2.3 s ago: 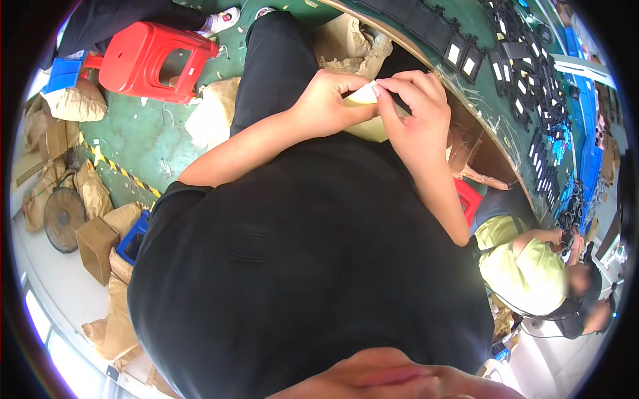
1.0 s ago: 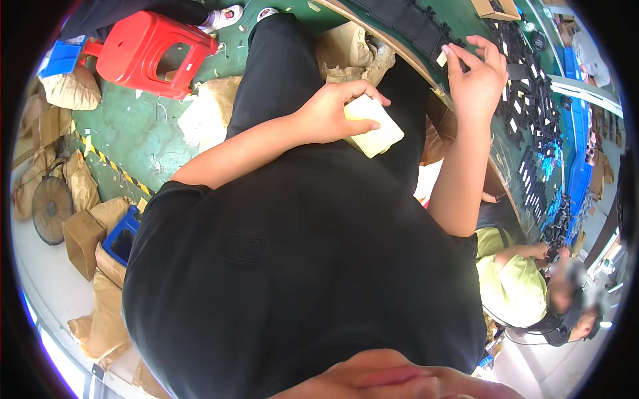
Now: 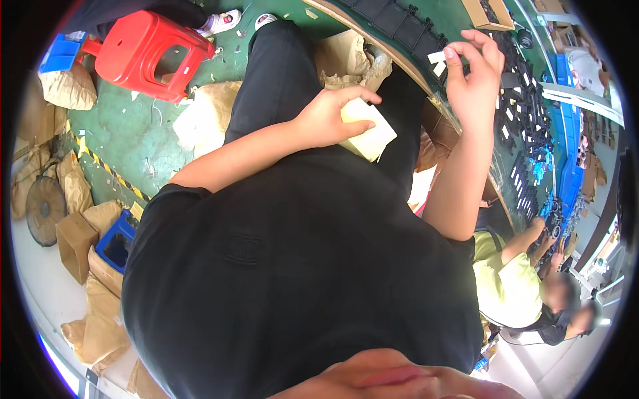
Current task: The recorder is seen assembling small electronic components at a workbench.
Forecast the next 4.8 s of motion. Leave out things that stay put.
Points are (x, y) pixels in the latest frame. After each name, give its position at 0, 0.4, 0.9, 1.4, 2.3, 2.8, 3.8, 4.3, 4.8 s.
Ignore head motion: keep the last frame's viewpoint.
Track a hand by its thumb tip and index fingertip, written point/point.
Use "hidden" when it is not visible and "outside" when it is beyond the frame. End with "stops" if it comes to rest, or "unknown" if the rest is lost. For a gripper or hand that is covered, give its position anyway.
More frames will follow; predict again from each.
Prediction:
yellow sticker backing sheet: (369, 130) (368, 131) (369, 134) (366, 140) (365, 125) (354, 126) (358, 129) (356, 119) (343, 116)
small rectangular sticker: (436, 57) (422, 55) (427, 47) stops
small rectangular sticker: hidden hidden hidden (340, 141) (408, 36) stops
left hand: (372, 127)/(373, 108) (370, 133)/(368, 112) (369, 135)/(365, 113) (366, 133)/(357, 116) (369, 126)/(361, 107) (370, 129)/(359, 110) (358, 133)/(353, 107) (362, 122)/(345, 104) (351, 122)/(336, 108)
right hand: (449, 49)/(451, 46) (424, 49)/(429, 43) (427, 65)/(426, 61) (355, 141)/(362, 141) (423, 31)/(423, 33) (367, 121)/(373, 122) (395, 20)/(397, 18) (392, 25)/(394, 21) (355, 110)/(362, 106)

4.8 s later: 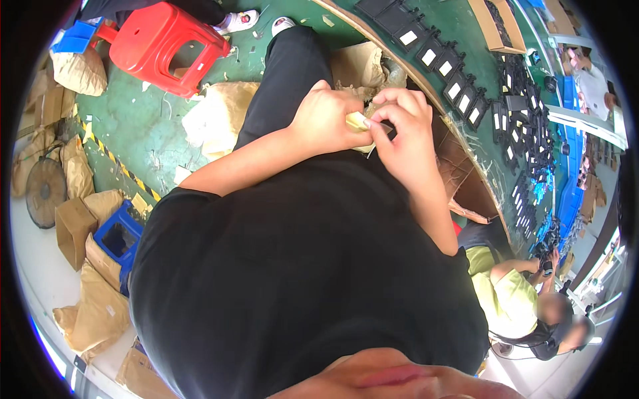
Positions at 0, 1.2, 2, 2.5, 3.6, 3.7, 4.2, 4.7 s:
yellow sticker backing sheet: (359, 128) (352, 118) (345, 118) (353, 118) (348, 126) (347, 125) (348, 126) (352, 137)
small rectangular sticker: (363, 121) (394, 23) stops
small rectangular sticker: hidden hidden (358, 111) (370, 72) (390, 8) (388, 9) (382, 5) (381, 4)
left hand: (366, 134)/(353, 119) (357, 122)/(337, 104) (358, 127)/(338, 102) (357, 113)/(351, 99) (351, 114)/(340, 109) (349, 116)/(340, 112) (347, 119)/(340, 118) (336, 127)/(341, 123)
right hand: (373, 123)/(380, 120) (396, 18)/(403, 15) (370, 112)/(371, 103) (359, 103)/(367, 106) outside outside stops

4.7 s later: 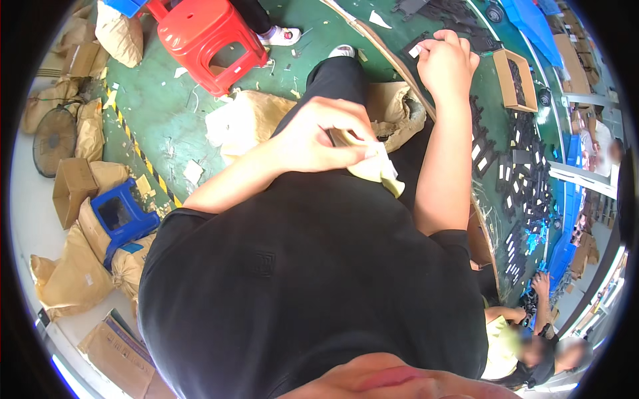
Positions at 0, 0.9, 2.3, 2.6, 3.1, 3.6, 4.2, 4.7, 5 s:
yellow sticker backing sheet: (375, 165) outside outside stops
handful of small black plastic clips: hidden hidden hidden hidden hidden (512, 74) (527, 78) (420, 188) (412, 206)
left hand: (366, 153)/(371, 150) outside (402, 54)/(402, 35) (399, 57)/(405, 39) (399, 56)/(406, 39) (398, 53)/(406, 37) (422, 61)/(440, 79) (424, 173)/(437, 186) (419, 190)/(429, 205)
right hand: (425, 47)/(427, 44) (495, 335)/(520, 312) (523, 97)/(518, 73) (502, 86)/(505, 66) (504, 82)/(502, 75) (512, 70)/(513, 67) (530, 70)/(525, 63) (425, 194)/(430, 179) (421, 211)/(425, 199)

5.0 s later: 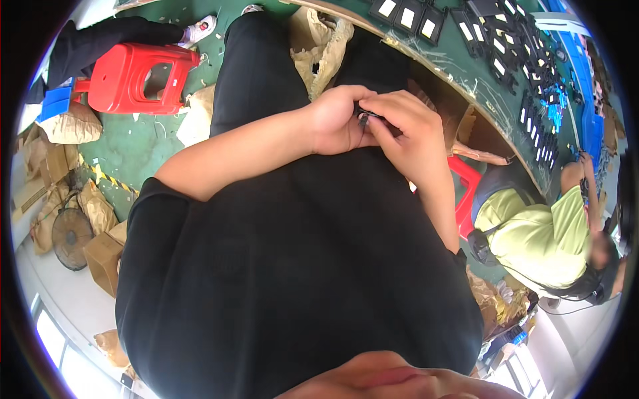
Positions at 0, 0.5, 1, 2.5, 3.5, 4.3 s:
handful of small black plastic clips: (363, 117) (360, 109) (360, 101) (401, 78) outside outside
small black plastic clip: hidden hidden (403, 111) (433, 68) (435, 20) (437, 17)
small black plastic clip: hidden (354, 127) (351, 119) hidden outside outside
left hand: (370, 94)/(390, 106) (369, 91)/(382, 101) (364, 81)/(389, 93) (416, 59)/(427, 70) outside outside
right hand: (375, 117)/(367, 101) (382, 110)/(372, 97) (399, 113)/(390, 98) (439, 80)/(444, 72) (442, 29)/(442, 22) (443, 25)/(443, 22)

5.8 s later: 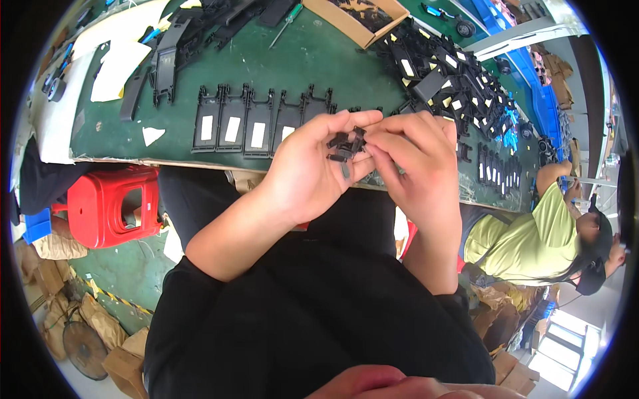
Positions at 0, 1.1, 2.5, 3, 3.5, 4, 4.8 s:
handful of small black plastic clips: (345, 145) (291, 105) (303, 111) (312, 120) (286, 106) (273, 100) (296, 105)
small black plastic clip: (345, 171) (304, 130) (314, 136) (320, 153) (376, 102) (345, 120) hidden
left hand: (338, 109)/(376, 115) (277, 72)/(326, 60) (286, 81)/(335, 73) (290, 93)/(337, 85) (261, 74)/(315, 61) (244, 69)/(301, 53) (273, 74)/(320, 68)
right hand: (376, 149)/(376, 140) (377, 128)/(377, 121) (381, 128)/(379, 121) (327, 160)/(328, 148) (382, 105)/(383, 96) (352, 124)/(349, 116) (348, 135)/(344, 126)

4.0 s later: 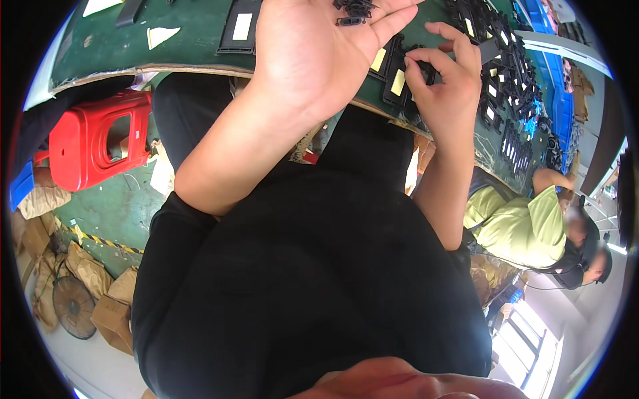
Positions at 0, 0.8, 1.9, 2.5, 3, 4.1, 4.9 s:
handful of small black plastic clips: (353, 9) (375, 22) hidden hidden hidden outside outside
small black plastic clip: hidden hidden hidden hidden hidden (381, 21) (355, 33)
right hand: (411, 62)/(412, 53) (422, 72)/(427, 63) (403, 38)/(406, 29) (385, 40)/(385, 30) (391, 51)/(390, 41) (385, 25)/outside (364, 46)/(364, 33)

